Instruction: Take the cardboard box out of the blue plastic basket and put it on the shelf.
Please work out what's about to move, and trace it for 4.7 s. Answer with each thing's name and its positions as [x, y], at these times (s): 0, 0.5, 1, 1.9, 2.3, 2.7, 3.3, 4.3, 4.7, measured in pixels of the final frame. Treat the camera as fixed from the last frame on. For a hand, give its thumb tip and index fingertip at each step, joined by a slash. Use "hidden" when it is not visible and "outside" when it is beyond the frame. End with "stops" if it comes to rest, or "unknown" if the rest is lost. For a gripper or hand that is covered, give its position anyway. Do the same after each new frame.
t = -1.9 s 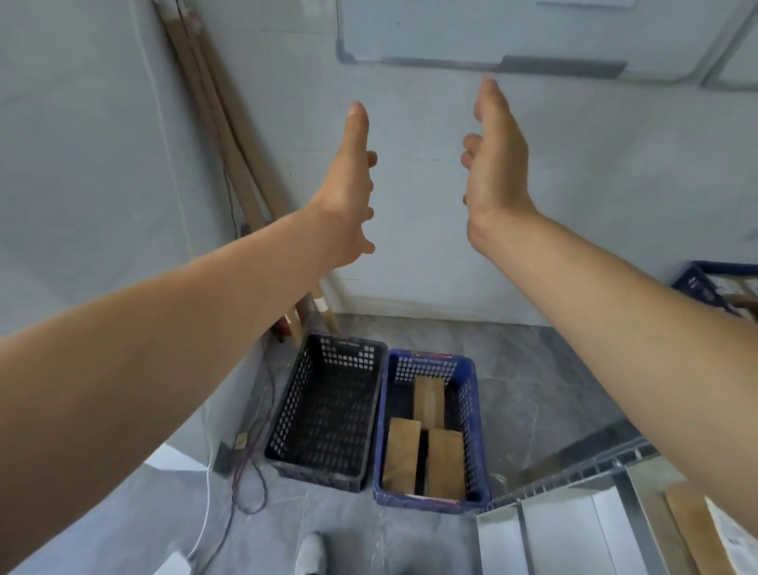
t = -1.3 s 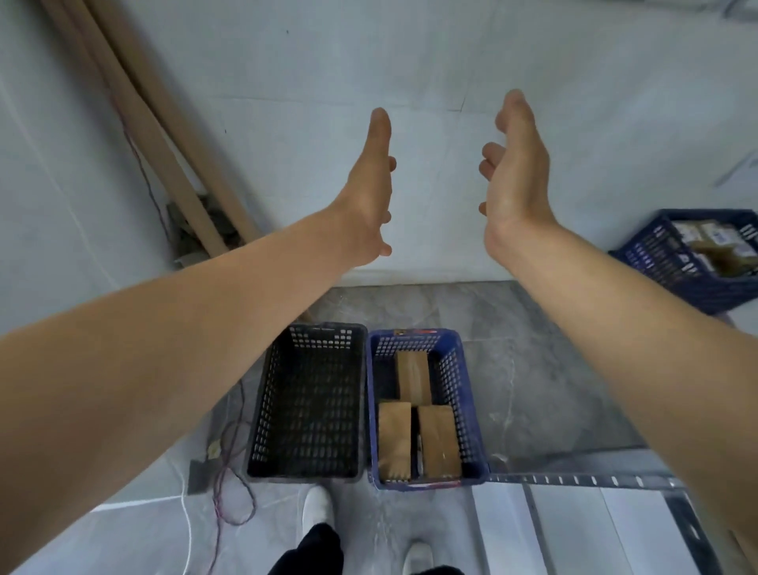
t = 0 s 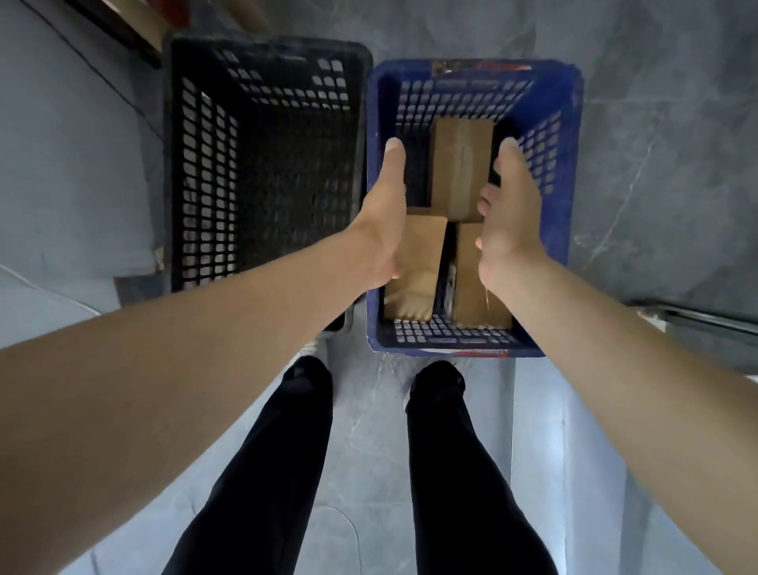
tall cardboard box marked 7022: [416, 266] [416, 266] [432, 257] [436, 274] [434, 270] [447, 274] [482, 242] hidden hidden
right hand: [500, 141]/[489, 147] [458, 195]/[453, 207] [475, 205]/[460, 224] [462, 236]/[460, 246] [466, 227]/[454, 250] [470, 240]/[462, 245] [573, 181]/[528, 209] unknown

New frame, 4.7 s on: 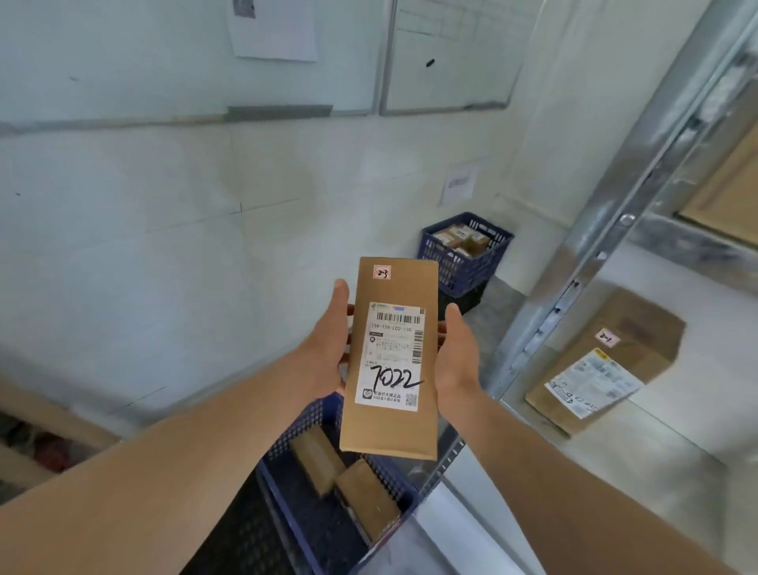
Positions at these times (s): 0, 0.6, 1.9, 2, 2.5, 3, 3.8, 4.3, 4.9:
tall cardboard box marked 7022: [392, 356] [495, 369] outside outside hidden hidden hidden hidden hidden
left hand: [338, 285]/[376, 319] [446, 263]/[486, 317] outside outside unknown
right hand: [450, 304]/[419, 330] [609, 322]/[545, 344] unknown

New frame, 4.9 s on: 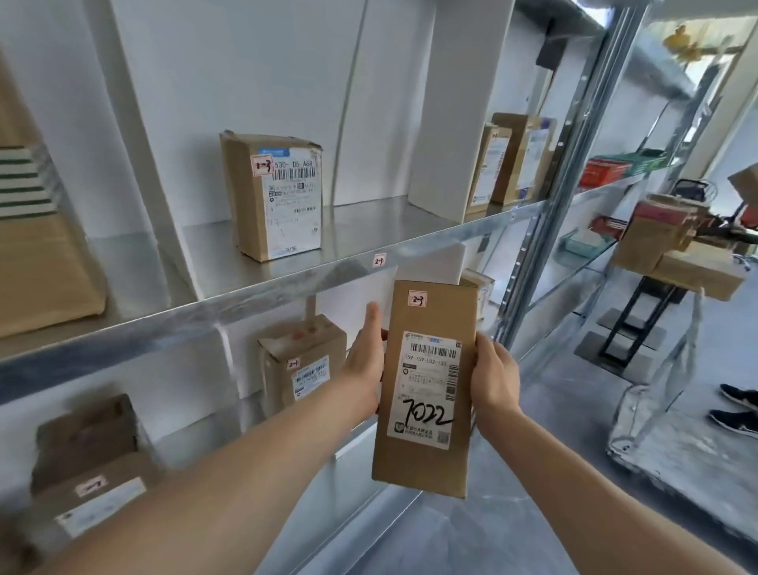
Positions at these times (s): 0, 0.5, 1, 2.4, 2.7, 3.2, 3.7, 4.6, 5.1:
tall cardboard box marked 7022: [425, 387] [417, 368] [399, 344] [376, 334] [376, 335] [378, 334] [373, 334] [377, 344] [377, 344]
left hand: [372, 304]/[410, 334] [366, 304]/[398, 333] [353, 289]/[365, 323] [342, 302]/[357, 317] [346, 304]/[370, 317] [351, 300]/[366, 317] [354, 308]/[378, 317] [365, 320]/[366, 343] [316, 385]/[324, 399]
right hand: [480, 336]/[468, 359] [452, 317]/[442, 332] [428, 311]/[418, 314] [404, 300]/[394, 310] [405, 296]/[396, 313] [408, 298]/[400, 313] [401, 302]/[391, 319] [423, 319]/[414, 333] [370, 374]/[365, 393]

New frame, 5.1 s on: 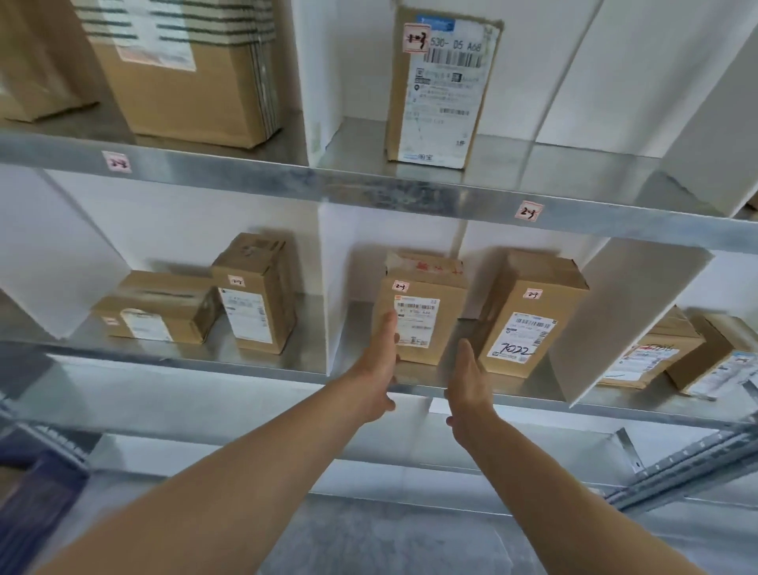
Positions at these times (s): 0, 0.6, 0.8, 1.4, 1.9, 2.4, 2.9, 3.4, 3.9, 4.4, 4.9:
left hand: [392, 309]/[404, 332] [132, 336]/[177, 363] [33, 369]/[99, 392] outside outside outside outside outside outside outside outside
right hand: [462, 341]/[451, 357] [228, 332]/[228, 349] [152, 344]/[156, 360] outside outside outside outside outside outside outside outside/[6, 471]

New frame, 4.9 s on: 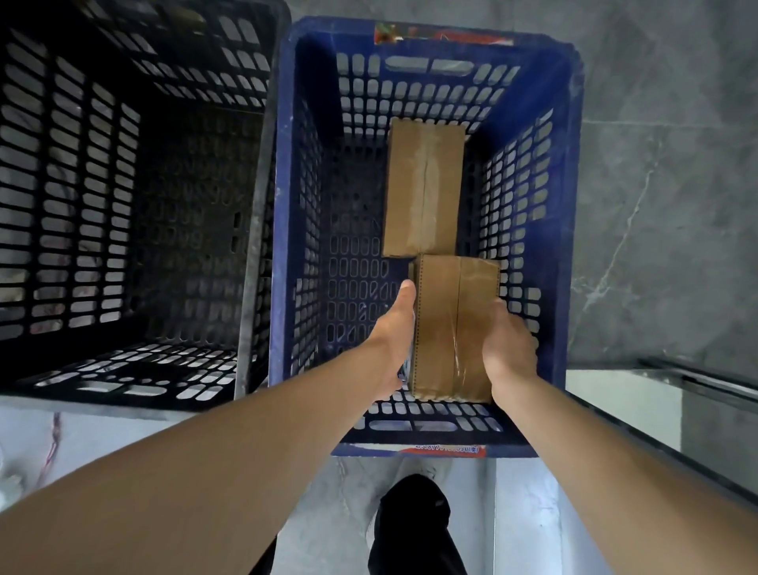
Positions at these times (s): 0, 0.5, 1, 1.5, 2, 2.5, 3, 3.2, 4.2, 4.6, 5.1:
printed cardboard box marked 7786: [454, 328] [429, 326] [413, 323] [419, 330] [408, 331] [428, 231] [424, 215] [435, 237] [418, 256] [408, 231] [396, 230]
left hand: [409, 283]/[411, 318] [400, 264]/[396, 309] [391, 236]/[386, 279] [390, 244]/[390, 293] [327, 203]/[342, 269] [359, 190]/[385, 223] [348, 167]/[374, 201] [344, 163]/[389, 207] [389, 288]/[369, 266] [369, 271]/[350, 235] [367, 281]/[338, 262]
right hand: [505, 302]/[495, 313] [474, 294]/[463, 306] [462, 293]/[441, 312] [452, 310]/[454, 304] [508, 257]/[467, 289] [493, 238]/[466, 244] [512, 203]/[463, 232] [518, 209]/[466, 231] [479, 266]/[456, 269] [487, 216]/[433, 233] [429, 255]/[420, 262]

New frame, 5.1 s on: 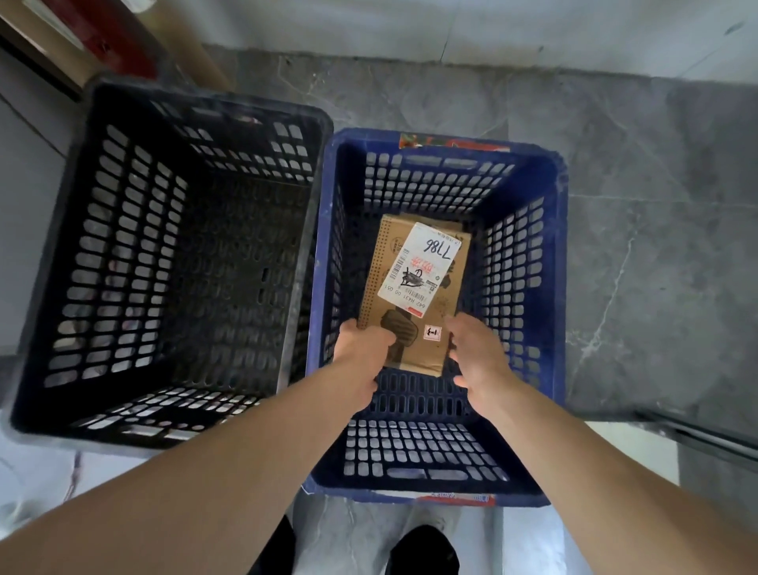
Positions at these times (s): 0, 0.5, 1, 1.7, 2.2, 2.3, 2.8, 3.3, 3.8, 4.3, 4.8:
printed cardboard box marked 7786: [413, 295] [415, 289] [442, 266] [419, 315] [433, 296] [456, 282] hidden hidden hidden hidden hidden
left hand: [389, 340]/[361, 320] [382, 314]/[371, 301] [385, 279]/[356, 255] [395, 280]/[404, 296] [352, 197]/[422, 247] [345, 124]/[444, 205] unknown
right hand: [443, 319]/[435, 324] [438, 280]/[449, 250] [460, 304]/[516, 261] [446, 268]/[446, 291] [515, 213]/[450, 256] [577, 193]/[477, 233] unknown

